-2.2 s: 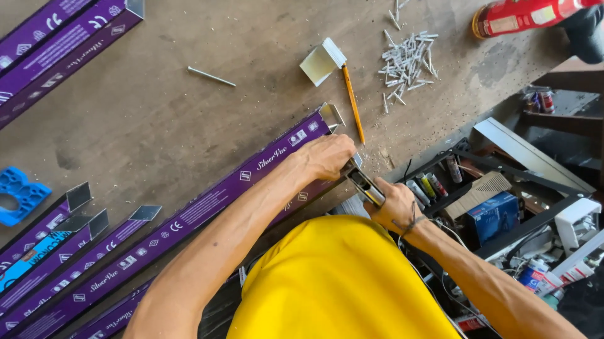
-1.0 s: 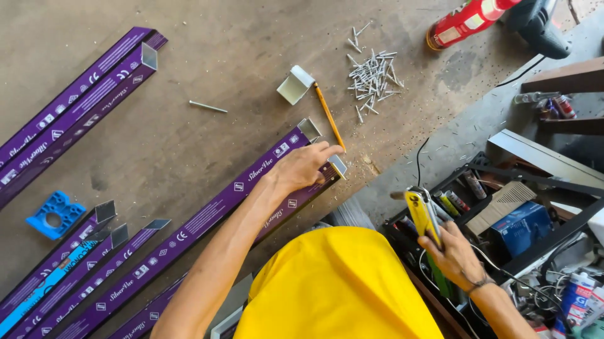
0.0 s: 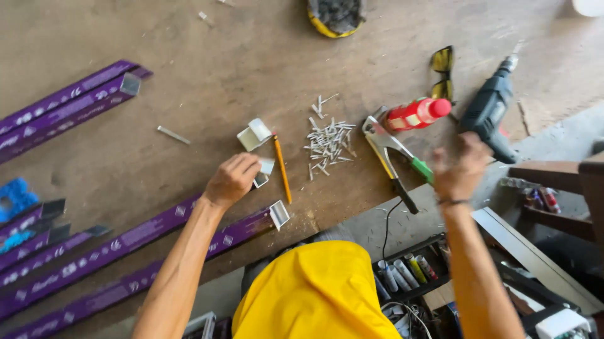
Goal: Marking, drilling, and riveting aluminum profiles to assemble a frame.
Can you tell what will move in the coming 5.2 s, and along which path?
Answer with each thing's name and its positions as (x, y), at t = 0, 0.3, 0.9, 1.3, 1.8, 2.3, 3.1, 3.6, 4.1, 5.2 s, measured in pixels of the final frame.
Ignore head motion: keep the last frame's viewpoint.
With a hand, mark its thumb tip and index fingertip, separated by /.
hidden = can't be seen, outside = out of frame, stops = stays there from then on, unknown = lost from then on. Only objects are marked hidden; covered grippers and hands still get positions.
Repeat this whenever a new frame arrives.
dark teal electric drill: (489, 108) (490, 101) (503, 282) (346, 312) (309, 298) (305, 295) (302, 296) (292, 289) (291, 290) (293, 300)
small aluminum angle bracket: (264, 167) (278, 182) (265, 229) (277, 242) (280, 242) (281, 242) (279, 242) stops
left hand: (256, 166)/(259, 168) (265, 190)/(262, 196) (271, 251)/(255, 238) (277, 251)/(275, 250) (279, 251)/(281, 242) (279, 252)/(283, 241) (275, 252)/(275, 246) (266, 248)/(269, 248) stops
right hand: (440, 148)/(461, 135) (458, 130)/(506, 93) (508, 291)/(498, 265) outside/(355, 286) (316, 331)/(317, 277) (311, 328)/(313, 275) (305, 326)/(310, 270) (299, 317)/(295, 258) (297, 321)/(294, 262) outside/(289, 275)

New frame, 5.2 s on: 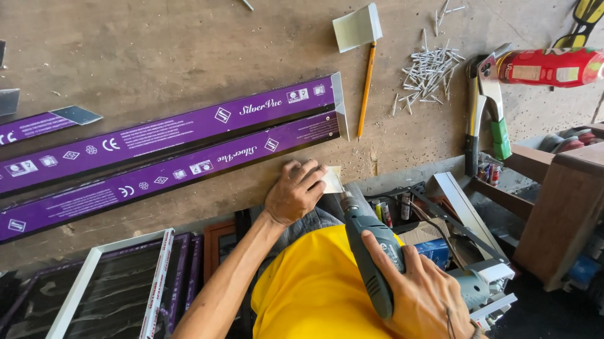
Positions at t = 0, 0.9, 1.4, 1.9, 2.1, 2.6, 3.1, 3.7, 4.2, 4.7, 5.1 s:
dark teal electric drill: (376, 256) (380, 248) (383, 242) (397, 249) (390, 248) (383, 247) (382, 248) (378, 249) (371, 244) (370, 246) (369, 249)
right hand: (379, 299)/(367, 226) (388, 284)/(372, 215) (401, 284)/(381, 210) (400, 282)/(397, 217) (392, 283)/(394, 218) (386, 280)/(387, 215) (385, 280)/(386, 215) (383, 279)/(381, 217) (379, 275)/(373, 210) (379, 278)/(369, 210) (383, 281)/(367, 212)

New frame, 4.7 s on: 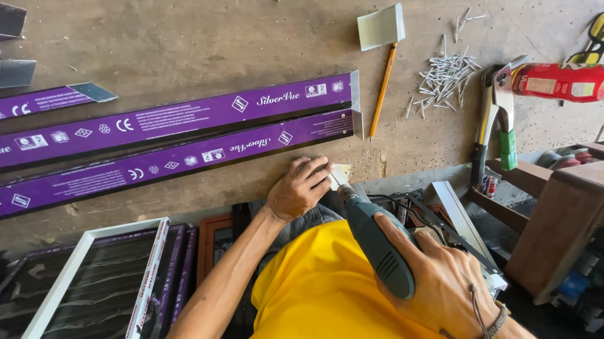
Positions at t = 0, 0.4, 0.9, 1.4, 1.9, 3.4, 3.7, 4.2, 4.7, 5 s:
dark teal electric drill: (379, 245) (378, 248) (376, 247) (378, 247) (376, 246) (502, 286) (545, 247) outside outside outside
small aluminum angle bracket: (339, 176) (340, 176) (340, 174) (340, 175) (340, 174) (342, 178) (329, 187) (249, 219) (459, 147) (451, 124)
left hand: (328, 181)/(329, 181) (329, 182)/(330, 180) (330, 182)/(329, 181) (330, 182)/(330, 180) (330, 183)/(330, 180) (333, 188)/(332, 182) (322, 199)/(323, 198) (252, 232)/(242, 246) (465, 165)/(448, 170) (425, 153)/(419, 103)
right hand: (387, 276)/(381, 208) (390, 280)/(378, 211) (390, 281)/(374, 211) (392, 278)/(376, 210) (389, 280)/(371, 211) (497, 295)/(507, 232) (559, 270)/(554, 266) (589, 111)/outside (539, 151)/(546, 123) (454, 136)/(465, 98)

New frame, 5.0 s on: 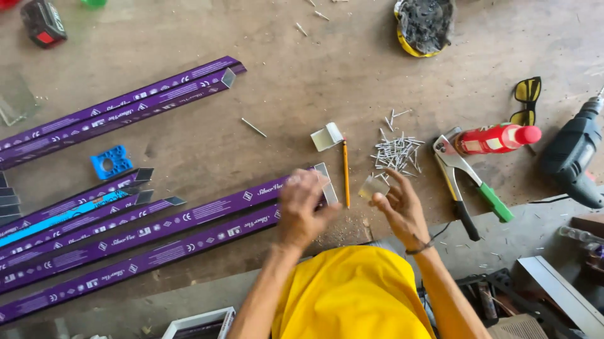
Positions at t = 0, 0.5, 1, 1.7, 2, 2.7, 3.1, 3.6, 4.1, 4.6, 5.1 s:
small aluminum angle bracket: (374, 189) (332, 188) (326, 186) (324, 186) (325, 186) (324, 186) (323, 187) (324, 187) (339, 188) (346, 186) (346, 187)
long purple-wrapped aluminum profile: (165, 225) (173, 228) (177, 224) (174, 227) (173, 225) (175, 224) (175, 223) (178, 223) (187, 222) stops
left hand: (344, 211)/(328, 180) (312, 210)/(310, 176) (305, 204)/(328, 176) (310, 201)/(324, 189) (309, 201)/(324, 190) (311, 199)/(325, 188) (311, 200)/(324, 190) (312, 200)/(325, 191) (323, 196)/(334, 187) (328, 197)/(340, 186) (331, 195)/(343, 185)
right hand: (373, 197)/(383, 170) (331, 193)/(340, 175) (321, 201)/(327, 179) (321, 192)/(325, 183) (322, 192)/(326, 185) (323, 191)/(325, 185) (323, 192)/(325, 187) (324, 190)/(326, 185) (382, 187)/(381, 183) (378, 193)/(378, 182) (341, 195)/(339, 192)

